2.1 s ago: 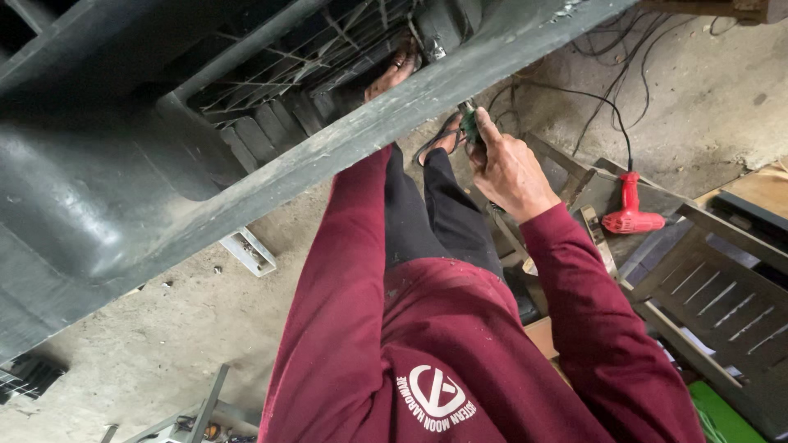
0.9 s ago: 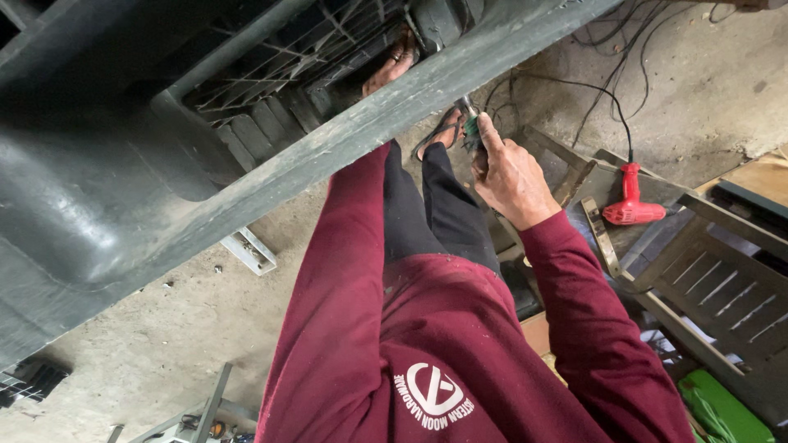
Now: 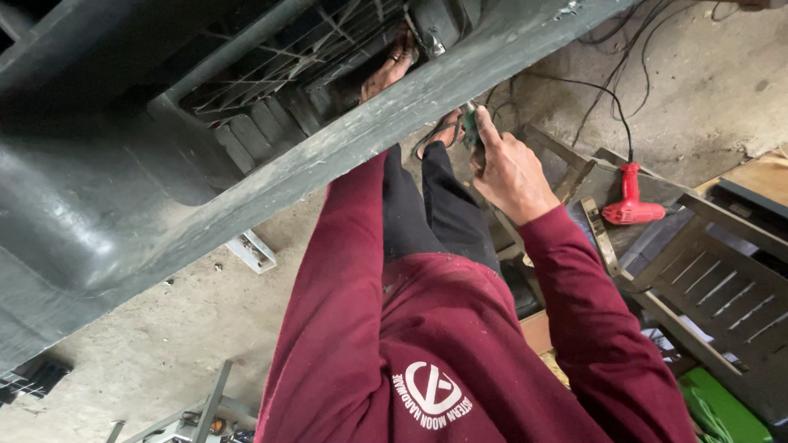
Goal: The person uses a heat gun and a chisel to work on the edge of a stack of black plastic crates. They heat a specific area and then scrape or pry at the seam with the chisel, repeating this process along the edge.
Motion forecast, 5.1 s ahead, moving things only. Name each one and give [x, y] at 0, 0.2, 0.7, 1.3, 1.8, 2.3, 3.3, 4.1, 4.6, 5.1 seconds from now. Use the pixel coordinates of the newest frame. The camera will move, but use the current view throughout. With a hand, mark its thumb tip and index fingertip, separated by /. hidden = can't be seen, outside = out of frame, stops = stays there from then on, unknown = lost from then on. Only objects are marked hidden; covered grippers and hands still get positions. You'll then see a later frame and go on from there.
chisel with green and black handle: [468, 112] [465, 116] [467, 114] [482, 125] [470, 129] [462, 133] [468, 140] [452, 145] [467, 152] [473, 138]
right hand: [480, 163]/[485, 105] [474, 159]/[480, 100] [476, 141]/[478, 104] [494, 167]/[496, 118] [478, 173]/[486, 120] [469, 167]/[474, 115] [475, 183]/[482, 131] [452, 153]/[453, 132] [473, 187]/[479, 135] [481, 191]/[490, 138]

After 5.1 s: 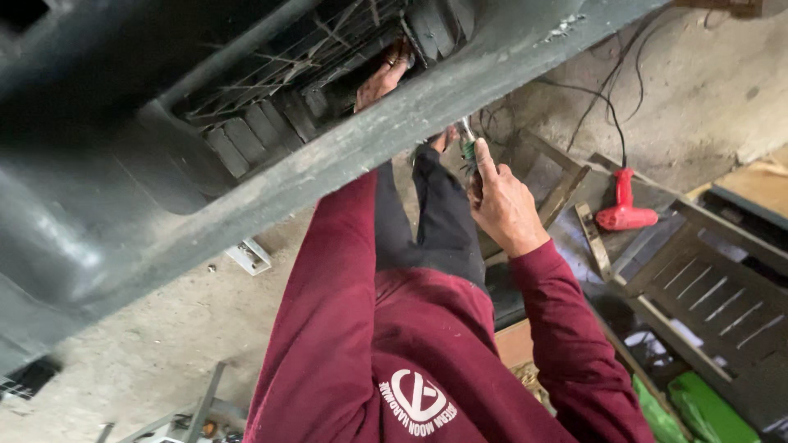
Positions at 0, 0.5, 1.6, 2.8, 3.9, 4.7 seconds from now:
chisel with green and black handle: [467, 137] [490, 151] [368, 202] [351, 171] [349, 178] [351, 179]
left hand: [400, 81]/[397, 55] [399, 103]/[399, 83] [329, 164]/[317, 154] [273, 167]/[266, 166] [290, 163]/[262, 163] [288, 163]/[256, 165]
right hand: [475, 189]/[484, 137] [506, 201]/[497, 170] [373, 217]/[369, 190] [369, 203]/[364, 164] stops

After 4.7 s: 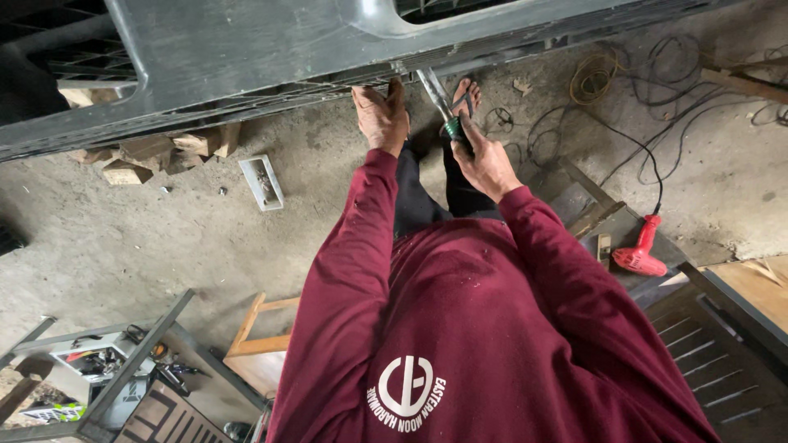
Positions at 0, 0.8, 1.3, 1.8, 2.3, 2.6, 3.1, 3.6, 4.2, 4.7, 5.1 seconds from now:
chisel with green and black handle: [447, 117] [447, 118] [448, 118] [451, 113] [453, 114] [459, 118] [456, 114] [457, 112] [464, 109] [466, 115] [468, 118]
left hand: [396, 82]/[366, 73] [397, 82]/[370, 74] [398, 94]/[375, 92] [412, 88]/[401, 93] [406, 86]/[397, 91] [408, 85]/[403, 88] [407, 84]/[397, 91] [411, 87]/[395, 84] [408, 84]/[399, 87] [407, 100]/[393, 97] [409, 100]/[386, 92]
right hand: [455, 147]/[465, 110] [453, 151]/[463, 112] [455, 145]/[461, 115] [462, 144]/[463, 113] [465, 144]/[466, 116] [471, 151]/[477, 116] [469, 147]/[471, 107] [468, 145]/[473, 102] [474, 136]/[478, 101] [475, 136]/[477, 103] [476, 137]/[478, 107]

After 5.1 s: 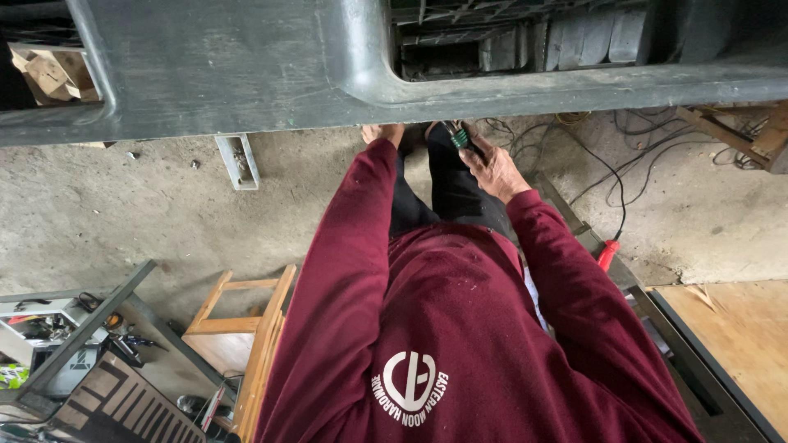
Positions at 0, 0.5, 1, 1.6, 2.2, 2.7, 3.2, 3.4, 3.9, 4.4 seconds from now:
left hand: [400, 103]/[378, 92] [391, 102]/[362, 97] [394, 98]/[371, 94] [403, 90]/[377, 85] [393, 92]/[372, 91] [398, 103]/[370, 99] [395, 103]/[368, 101] [396, 104]/[369, 98] [398, 105]/[375, 99] [392, 104]/[366, 95]

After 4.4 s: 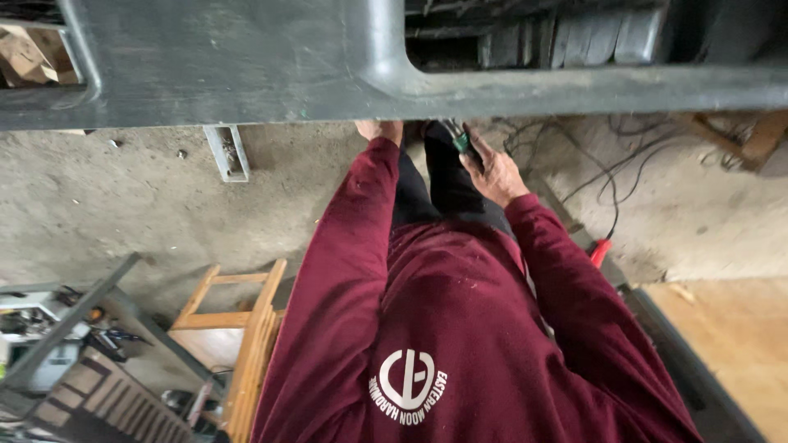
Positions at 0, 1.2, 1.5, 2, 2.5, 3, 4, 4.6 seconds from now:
chisel with green and black handle: [457, 133] [420, 137] [419, 137] [420, 136] [428, 131] [434, 131] stops
left hand: [395, 97]/[368, 87] [380, 76]/[361, 71] [381, 76]/[360, 71] [381, 75]/[362, 68] [378, 73]/[360, 75] [381, 80]/[366, 78] [377, 85]/[361, 80] [382, 77]/[359, 75]
right hand: [463, 159]/[469, 126] [424, 170]/[437, 140] [421, 168]/[436, 138] [422, 168]/[437, 136] [434, 161]/[444, 131] [439, 158]/[448, 128] [443, 158]/[450, 130] [441, 163]/[452, 137]

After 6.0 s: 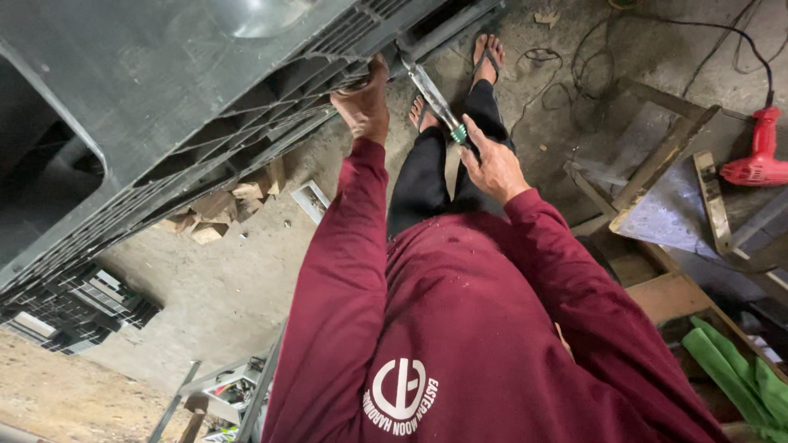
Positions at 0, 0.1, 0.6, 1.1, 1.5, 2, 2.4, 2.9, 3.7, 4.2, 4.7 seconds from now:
chisel with green and black handle: [449, 121] [449, 120] [452, 119] [456, 114] [456, 115] [455, 114] [456, 113] [461, 120] [459, 118] [465, 101] [474, 86]
left hand: [376, 55]/[363, 46] [377, 55]/[363, 47] [380, 55]/[365, 45] [376, 56]/[361, 47] [373, 54]/[356, 45] [372, 56]/[355, 46] [372, 57]/[361, 50] [380, 53]/[370, 47] [384, 53]/[372, 47] [387, 41]/[363, 36] [379, 31]/[364, 30]
right hand: [461, 152]/[467, 113] [461, 152]/[466, 113] [464, 150]/[469, 113] [471, 142]/[472, 108] [469, 142]/[471, 108] [469, 140]/[471, 107] [469, 141]/[472, 107] [472, 147]/[479, 126] [468, 147]/[482, 123] [479, 130]/[493, 111] [494, 118]/[494, 102]

